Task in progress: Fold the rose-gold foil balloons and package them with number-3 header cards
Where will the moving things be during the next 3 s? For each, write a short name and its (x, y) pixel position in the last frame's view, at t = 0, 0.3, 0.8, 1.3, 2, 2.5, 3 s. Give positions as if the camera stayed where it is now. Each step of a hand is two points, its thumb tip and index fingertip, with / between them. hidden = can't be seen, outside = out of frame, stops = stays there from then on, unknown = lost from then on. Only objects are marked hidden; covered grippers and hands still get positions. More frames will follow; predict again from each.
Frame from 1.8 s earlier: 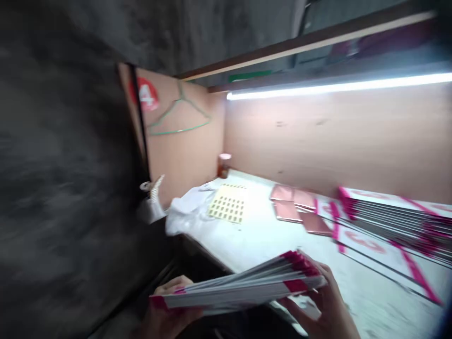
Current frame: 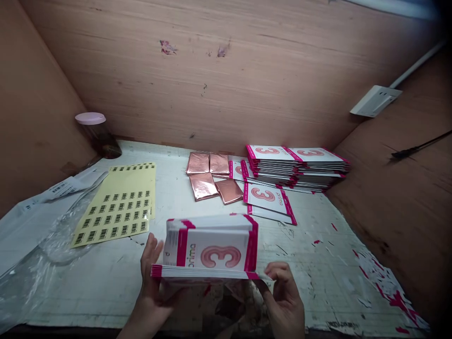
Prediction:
stack of pink and white number-3 header cards: (205, 270) (210, 273) (216, 277) (221, 281) (225, 279) (222, 279) (225, 284)
left hand: (186, 277)/(163, 245) (183, 275)/(178, 262) (192, 272)/(186, 251) (194, 271)/(189, 253) (205, 279)/(195, 254) (198, 275)/(189, 254) (199, 280)/(191, 257)
right hand: (261, 278)/(268, 281) (253, 270)/(250, 268) (258, 267)/(252, 266) (264, 270)/(248, 265) (271, 274)/(273, 287) unknown

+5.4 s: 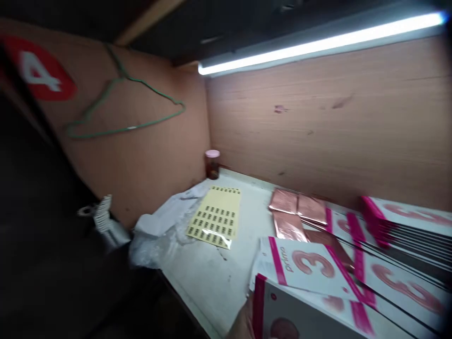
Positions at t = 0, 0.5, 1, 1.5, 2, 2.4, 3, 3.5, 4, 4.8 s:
stack of pink and white number-3 header cards: (300, 315) (243, 228) (220, 193) stops
second stack of pink and white number-3 header cards: (304, 266) (304, 266) (304, 266) (300, 279) (303, 294) (314, 308) outside outside outside outside

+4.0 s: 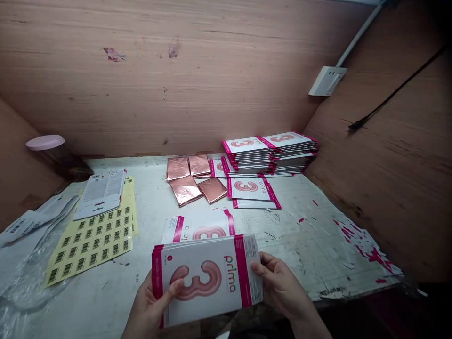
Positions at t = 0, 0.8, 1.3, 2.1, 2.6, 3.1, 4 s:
second stack of pink and white number-3 header cards: (207, 279) (216, 282) (231, 279) (230, 274) (232, 272) (228, 273) (223, 279)
left hand: (182, 278)/(179, 266) (191, 272)/(185, 257) (201, 271)/(194, 254) (217, 277)/(207, 262) (217, 272)/(210, 260) (202, 267)/(194, 251) (194, 274)/(189, 258)
right hand: (253, 262)/(247, 261) (259, 266)/(245, 263) (273, 275)/(257, 260) (279, 250)/(279, 261) (287, 256)/(292, 271) (324, 223)/(316, 231) (279, 272)/(263, 270)

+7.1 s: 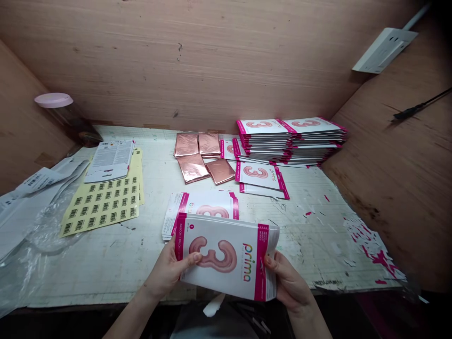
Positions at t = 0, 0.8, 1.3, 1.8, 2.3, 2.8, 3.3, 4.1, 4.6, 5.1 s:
second stack of pink and white number-3 header cards: (225, 256) (228, 256) (224, 252) (218, 242) (220, 247) (216, 251) (217, 257) (225, 257) (227, 251) hidden
left hand: (202, 250)/(198, 237) (199, 256)/(197, 240) (207, 264)/(203, 247) (199, 247)/(193, 232) (195, 252)/(191, 235) (194, 256)/(189, 239) (201, 268)/(192, 253) (196, 257)/(191, 239) (189, 255)/(189, 232) unknown
right hand: (262, 256)/(250, 245) (259, 258)/(262, 239) (264, 244)/(264, 257) (346, 236)/(339, 241) (265, 243)/(255, 228) (247, 242)/(247, 237) (253, 246)/(250, 241) (293, 231)/(271, 235) (283, 244)/(268, 226) (209, 257)/(197, 241)

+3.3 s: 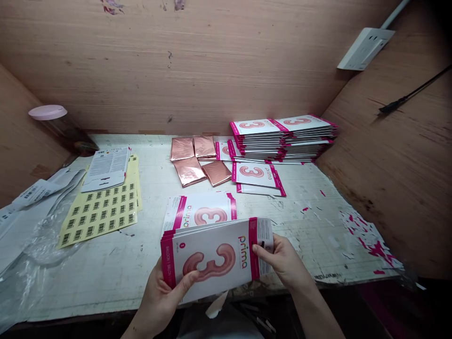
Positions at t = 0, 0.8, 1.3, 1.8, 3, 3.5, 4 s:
second stack of pink and white number-3 header cards: (216, 258) (224, 257) (229, 250) hidden (102, 174) stops
third stack of pink and white number-3 header cards: (200, 211) (200, 211) (200, 211) (200, 211) (217, 226) (227, 229) (220, 268)
left hand: (200, 270)/(192, 256) (195, 259)/(190, 242) (188, 257)/(188, 235) unknown
right hand: (251, 245)/(248, 241) (289, 227)/(269, 233) (280, 241)/(266, 225) (208, 259)/(195, 243) (237, 222)/(251, 216) (247, 226)/(252, 221) (254, 266)/(247, 261)

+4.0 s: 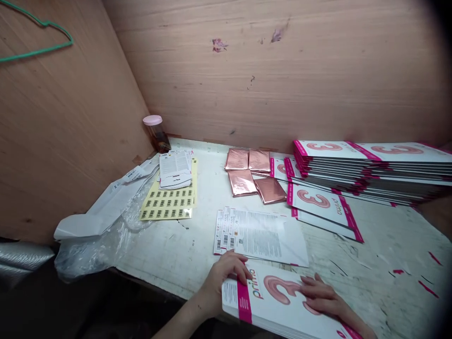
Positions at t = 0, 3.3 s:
right hand: (327, 319)/(310, 305) (322, 239)/(328, 241)

